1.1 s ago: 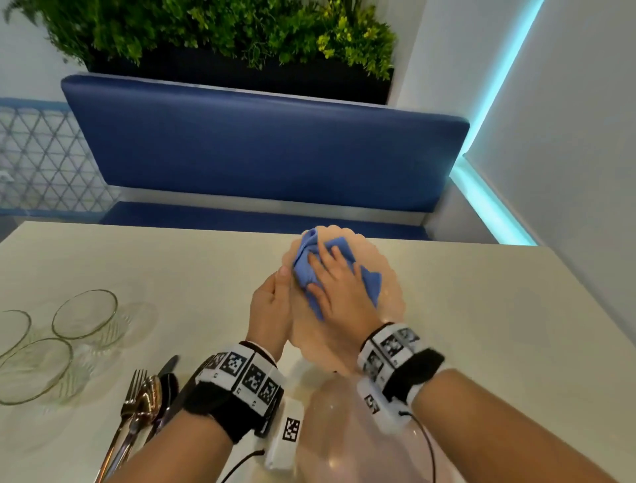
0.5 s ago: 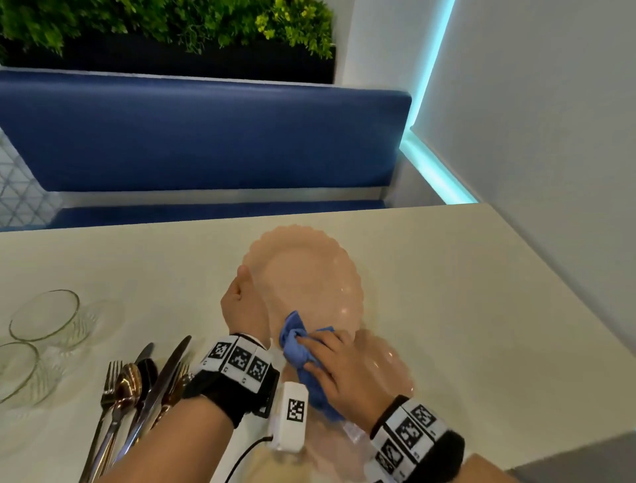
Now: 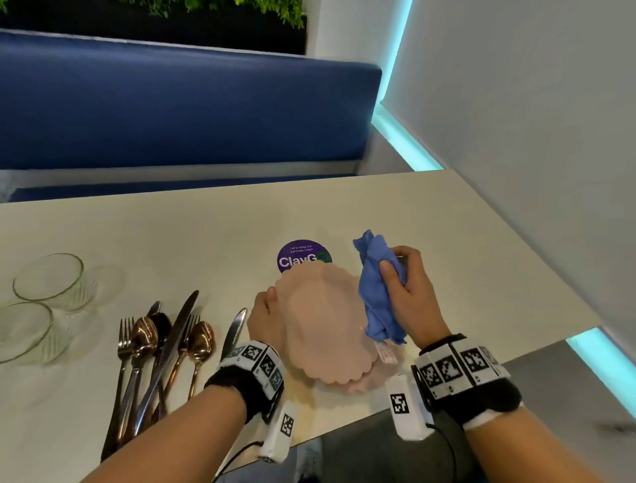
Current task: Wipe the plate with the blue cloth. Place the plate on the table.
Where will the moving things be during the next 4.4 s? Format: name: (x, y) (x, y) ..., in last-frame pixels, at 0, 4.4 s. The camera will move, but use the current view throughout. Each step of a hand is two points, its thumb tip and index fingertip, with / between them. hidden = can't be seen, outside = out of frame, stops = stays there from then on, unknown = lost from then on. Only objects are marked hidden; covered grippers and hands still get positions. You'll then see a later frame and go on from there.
pink scalloped plate: (326, 322) (127, 187)
left hand: (269, 285)/(276, 292) (64, 222)/(74, 234)
right hand: (383, 262)/(382, 254) (236, 221)/(231, 221)

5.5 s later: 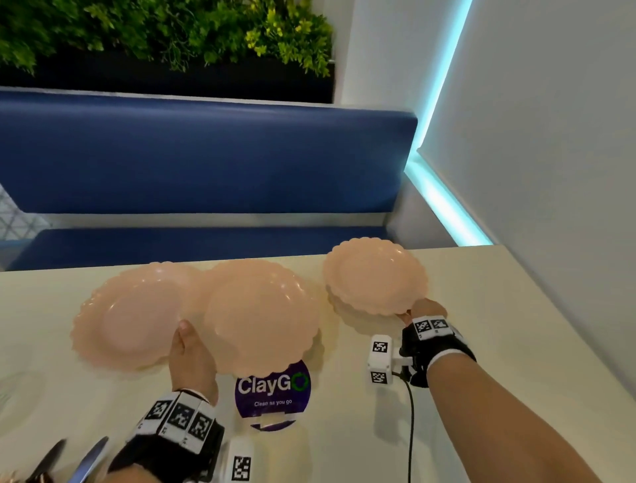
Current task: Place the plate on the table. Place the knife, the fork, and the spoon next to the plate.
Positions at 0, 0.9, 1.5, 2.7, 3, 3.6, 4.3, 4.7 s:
pink scalloped plate: (256, 316) (313, 384) hidden outside stops
bunch of cutlery: (60, 466) (60, 466) (60, 466) outside outside outside (193, 465) (264, 462)
table knife: hidden hidden hidden hidden hidden hidden (177, 450) (432, 469)
left hand: (178, 320)/(186, 317) (240, 387)/(257, 375) unknown
right hand: (400, 302)/(412, 301) (391, 349)/(361, 357) unknown

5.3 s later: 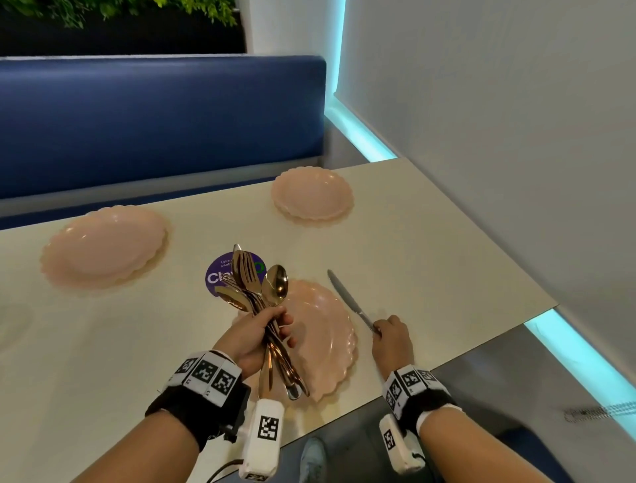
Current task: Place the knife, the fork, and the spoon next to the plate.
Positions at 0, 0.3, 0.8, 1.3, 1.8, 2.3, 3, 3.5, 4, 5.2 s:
bunch of cutlery: (265, 319) (268, 323) (271, 322) (284, 320) (291, 320) (285, 324) (281, 322) (256, 322) (175, 337) (113, 363)
copper spoon: hidden hidden hidden (301, 302) (354, 292) (392, 305) (379, 307) (362, 311) stops
left hand: (285, 307)/(290, 312) (289, 311)/(294, 315) (286, 314)/(296, 313) (298, 314)/(317, 315) (308, 316)/(319, 323) (303, 317)/(315, 328) (296, 313)/(306, 319) (270, 311)/(285, 318) (182, 320)/(197, 330) (109, 350)/(112, 364)
right hand: (379, 331)/(375, 329) (379, 331)/(376, 331) (376, 333)/(375, 331) (299, 305)/(296, 309) (357, 285)/(350, 289) (387, 304)/(385, 301) (381, 304)/(377, 302) (295, 293)/(293, 292) (177, 334)/(178, 329) (216, 382)/(223, 379)

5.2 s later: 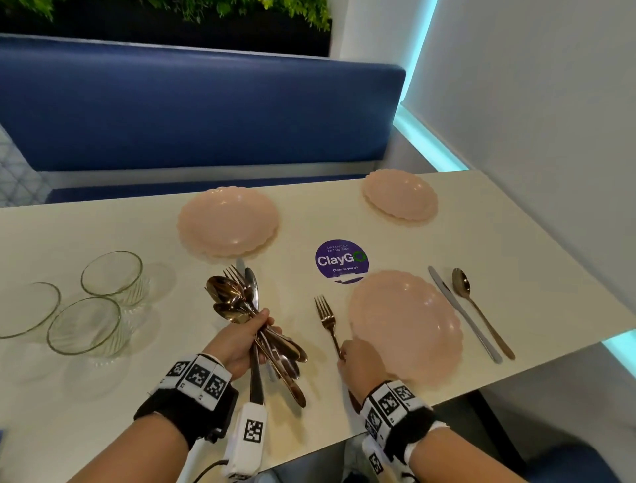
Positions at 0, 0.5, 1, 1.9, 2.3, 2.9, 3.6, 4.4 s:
bunch of cutlery: (256, 324) (256, 325) (269, 302) (188, 264) (70, 215) (1, 192) (15, 195) (22, 199)
table knife: hidden hidden hidden (199, 247) (195, 217) (171, 212) (188, 245) (184, 244)
left hand: (268, 310)/(273, 322) (276, 319)/(275, 318) (280, 293)/(292, 288) (202, 253)/(230, 244) (86, 198)/(90, 195) (16, 176)/(32, 175) (29, 181)/(46, 178) (33, 184)/(52, 180)
right hand: (341, 353)/(342, 352) (344, 354)/(343, 352) (307, 279)/(301, 277) (209, 257)/(202, 257) (183, 209)/(185, 216) (148, 186)/(153, 186) (164, 202)/(166, 209) (153, 201)/(161, 202)

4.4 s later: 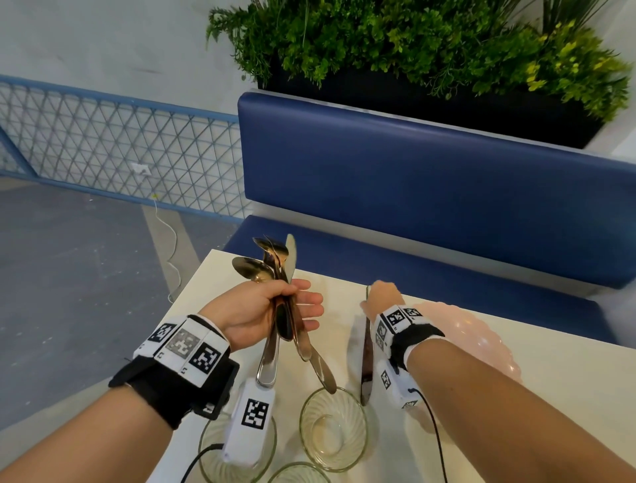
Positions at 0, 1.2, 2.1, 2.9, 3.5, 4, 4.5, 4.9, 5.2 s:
bunch of cutlery: (280, 302) (300, 293) (275, 278) (243, 279) (251, 279) (265, 281) (354, 284) (539, 368) (597, 455)
table knife: (367, 347) (408, 349) stops
copper spoon: hidden hidden (370, 248) (332, 338) (341, 332) (346, 332) (361, 338) stops
copper fork: hidden hidden hidden hidden hidden hidden hidden (613, 374) outside
left hand: (295, 286)/(314, 286) (322, 273)/(338, 285) (293, 272)/(303, 281) (254, 273)/(264, 276) (264, 273)/(275, 276) (276, 274)/(288, 278) (374, 281)/(388, 289) (570, 370)/(582, 381) (619, 444)/outside
right hand: (366, 300)/(371, 300) (308, 302)/(306, 280) (374, 249)/(365, 255) (339, 322)/(321, 319) (338, 319)/(344, 315) (343, 311)/(350, 312) (369, 311)/(378, 295) (631, 365)/(609, 367) outside

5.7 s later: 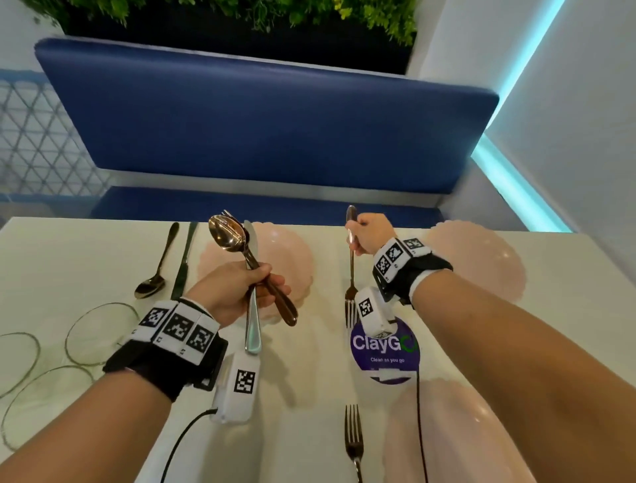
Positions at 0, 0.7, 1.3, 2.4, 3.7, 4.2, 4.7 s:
bunch of cutlery: (251, 269) (256, 261) (257, 264) (402, 269) (348, 258) stops
copper fork: (351, 267) (323, 281) (318, 265) (368, 260) hidden hidden hidden
left hand: (270, 264)/(279, 270) (273, 255)/(282, 261) (272, 259)/(278, 262) (418, 262)/(428, 269) (351, 254)/(356, 258) (357, 246)/(361, 248) (355, 249)/(359, 252)
right hand: (350, 219)/(348, 234) (319, 271)/(332, 259) (314, 261)/(319, 255) (434, 310)/(414, 300) (397, 256)/(403, 261) (406, 269)/(409, 263) (411, 250)/(411, 249)

